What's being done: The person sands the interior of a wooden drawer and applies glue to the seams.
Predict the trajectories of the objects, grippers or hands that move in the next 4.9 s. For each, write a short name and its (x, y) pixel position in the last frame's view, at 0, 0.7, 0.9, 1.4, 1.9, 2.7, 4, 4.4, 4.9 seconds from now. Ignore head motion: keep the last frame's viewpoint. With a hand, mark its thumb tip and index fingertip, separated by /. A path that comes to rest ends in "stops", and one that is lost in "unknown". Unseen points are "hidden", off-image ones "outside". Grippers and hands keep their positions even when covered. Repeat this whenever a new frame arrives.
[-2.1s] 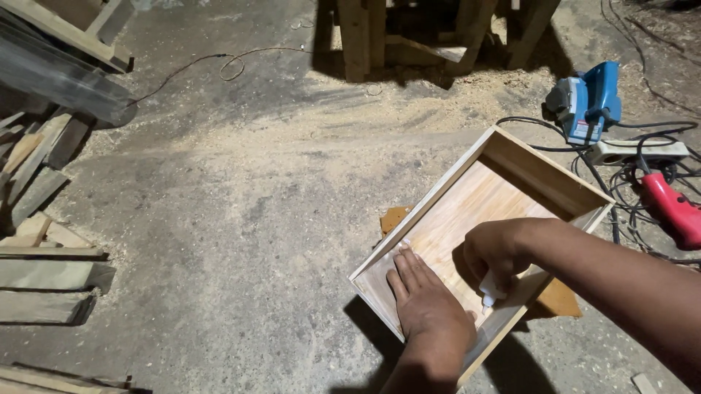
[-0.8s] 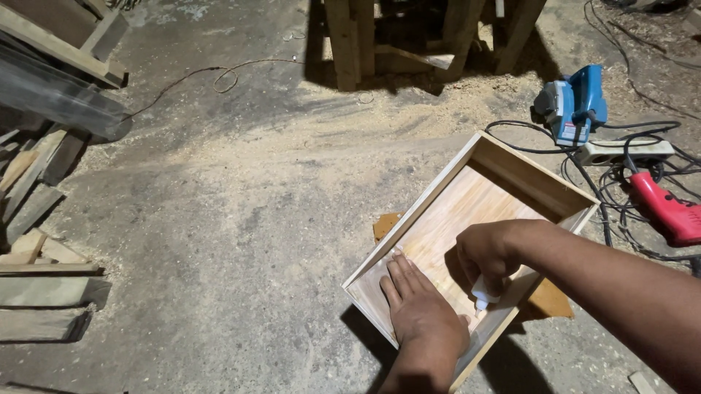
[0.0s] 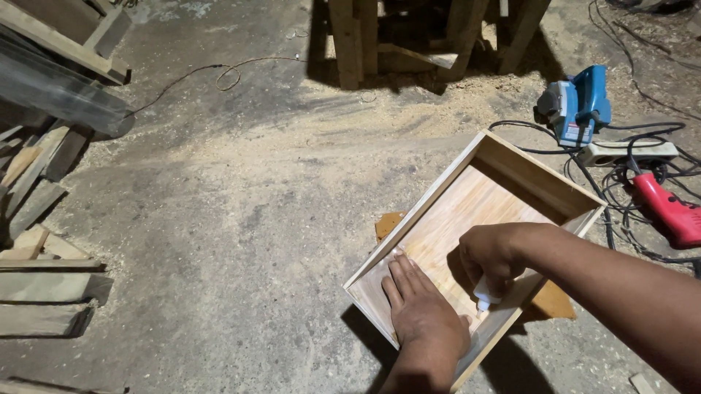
small white glue bottle: (485, 293) (485, 291) (485, 291) (485, 290) (485, 291) (498, 280) (562, 349) (549, 356) (547, 355)
right hand: (497, 300)/(481, 293) (493, 298)/(481, 295) (493, 302)/(481, 296) (489, 301)/(478, 297) (492, 303)/(483, 297) (511, 287)/(498, 283) (562, 360)/(561, 338) (543, 366)/(543, 351) (537, 368)/(543, 346)

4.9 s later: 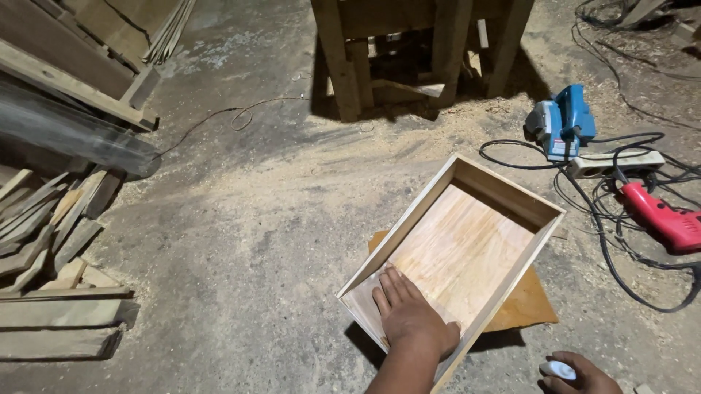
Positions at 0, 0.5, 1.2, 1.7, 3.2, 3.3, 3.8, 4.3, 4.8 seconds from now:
left hand: (454, 323)/(399, 279) (452, 323)/(397, 277) (458, 324)/(402, 276) (439, 321)/(404, 275) (401, 312)/(400, 273) (396, 320)/(406, 279) (398, 323)/(413, 285) (402, 315)/(408, 278) (399, 310)/(392, 284)
right hand: (549, 383)/(554, 360) (563, 372)/(559, 348) (581, 301)/(582, 274) (456, 343)/(464, 346) (450, 351)/(478, 351) stops

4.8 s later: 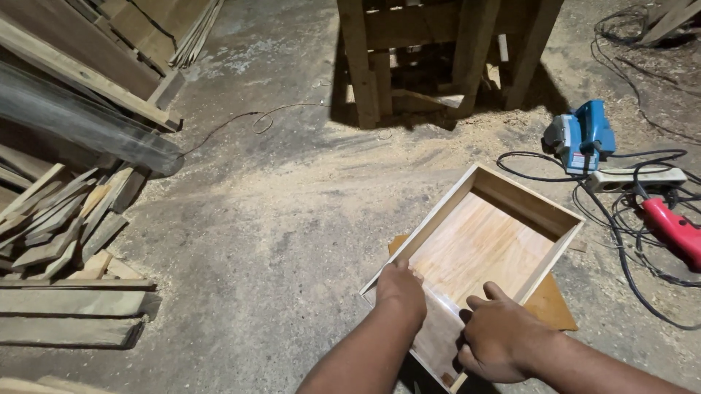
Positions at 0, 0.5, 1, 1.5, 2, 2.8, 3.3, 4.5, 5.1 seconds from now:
left hand: (412, 312)/(406, 287) (406, 314)/(389, 285) (407, 302)/(394, 286) (405, 308)/(390, 278) (409, 299)/(395, 283) (422, 311)/(406, 296) (445, 293)/(413, 281) (418, 292)/(412, 261) (413, 306)/(405, 271)
right hand: (464, 350)/(496, 356) (465, 349)/(495, 359) (464, 352)/(496, 356) (467, 349)/(499, 361) (465, 349)/(495, 355) (466, 349)/(499, 357) (463, 350)/(485, 349) (454, 346)/(475, 330) (457, 326)/(455, 322)

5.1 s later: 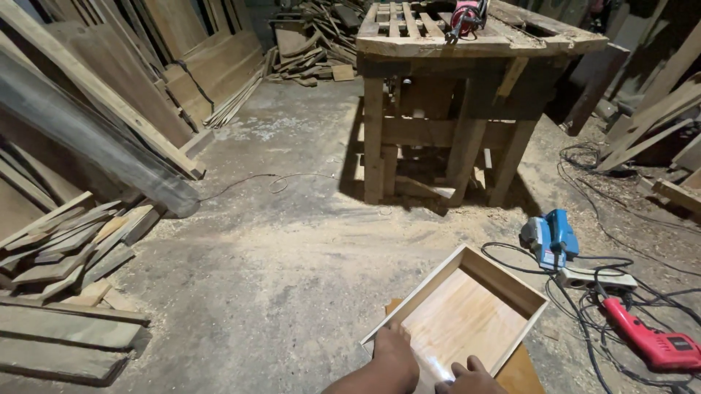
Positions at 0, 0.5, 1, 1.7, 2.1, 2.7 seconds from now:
left hand: (408, 371)/(402, 336) (419, 376)/(404, 362) (434, 382)/(418, 366) (438, 392)/(432, 370) outside/(399, 365) (392, 391)/(393, 376)
right hand: outside outside outside outside outside outside/(441, 385)

